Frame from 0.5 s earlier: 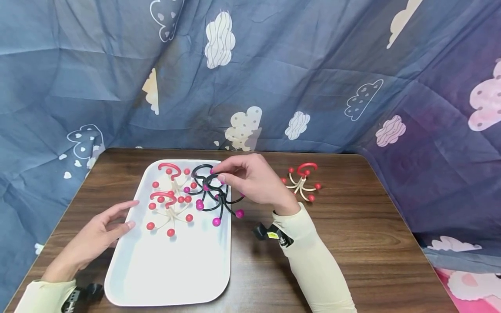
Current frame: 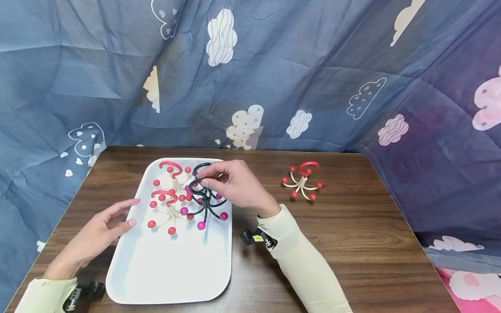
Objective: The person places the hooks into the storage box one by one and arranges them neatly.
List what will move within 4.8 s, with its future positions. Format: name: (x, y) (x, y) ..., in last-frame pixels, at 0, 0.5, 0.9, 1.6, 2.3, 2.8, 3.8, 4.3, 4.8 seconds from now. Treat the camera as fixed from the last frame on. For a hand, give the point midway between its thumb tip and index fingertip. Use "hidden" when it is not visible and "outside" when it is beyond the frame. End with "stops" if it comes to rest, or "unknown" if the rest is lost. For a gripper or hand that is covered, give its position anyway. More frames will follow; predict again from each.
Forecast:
black hook with magenta tips: (206, 204) (205, 209) (205, 213) stops
right hand: (208, 181) (204, 188) (209, 194) (214, 190) (229, 174) (244, 164) (293, 152) (313, 153) (313, 162)

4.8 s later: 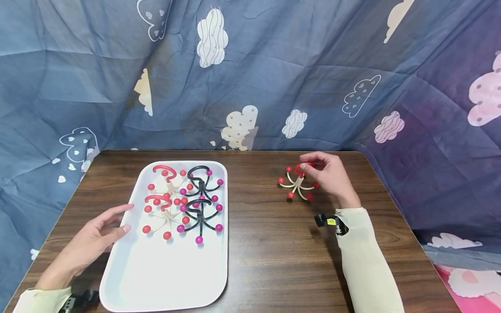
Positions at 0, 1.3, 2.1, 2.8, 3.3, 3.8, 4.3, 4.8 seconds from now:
cream hook with red tips: (299, 182) (300, 182) (292, 182) (276, 186) (265, 195) (253, 211) (235, 224) (205, 242)
right hand: (309, 162) (313, 162) (305, 159) (288, 163) (275, 171) (258, 186) (234, 201) (202, 221)

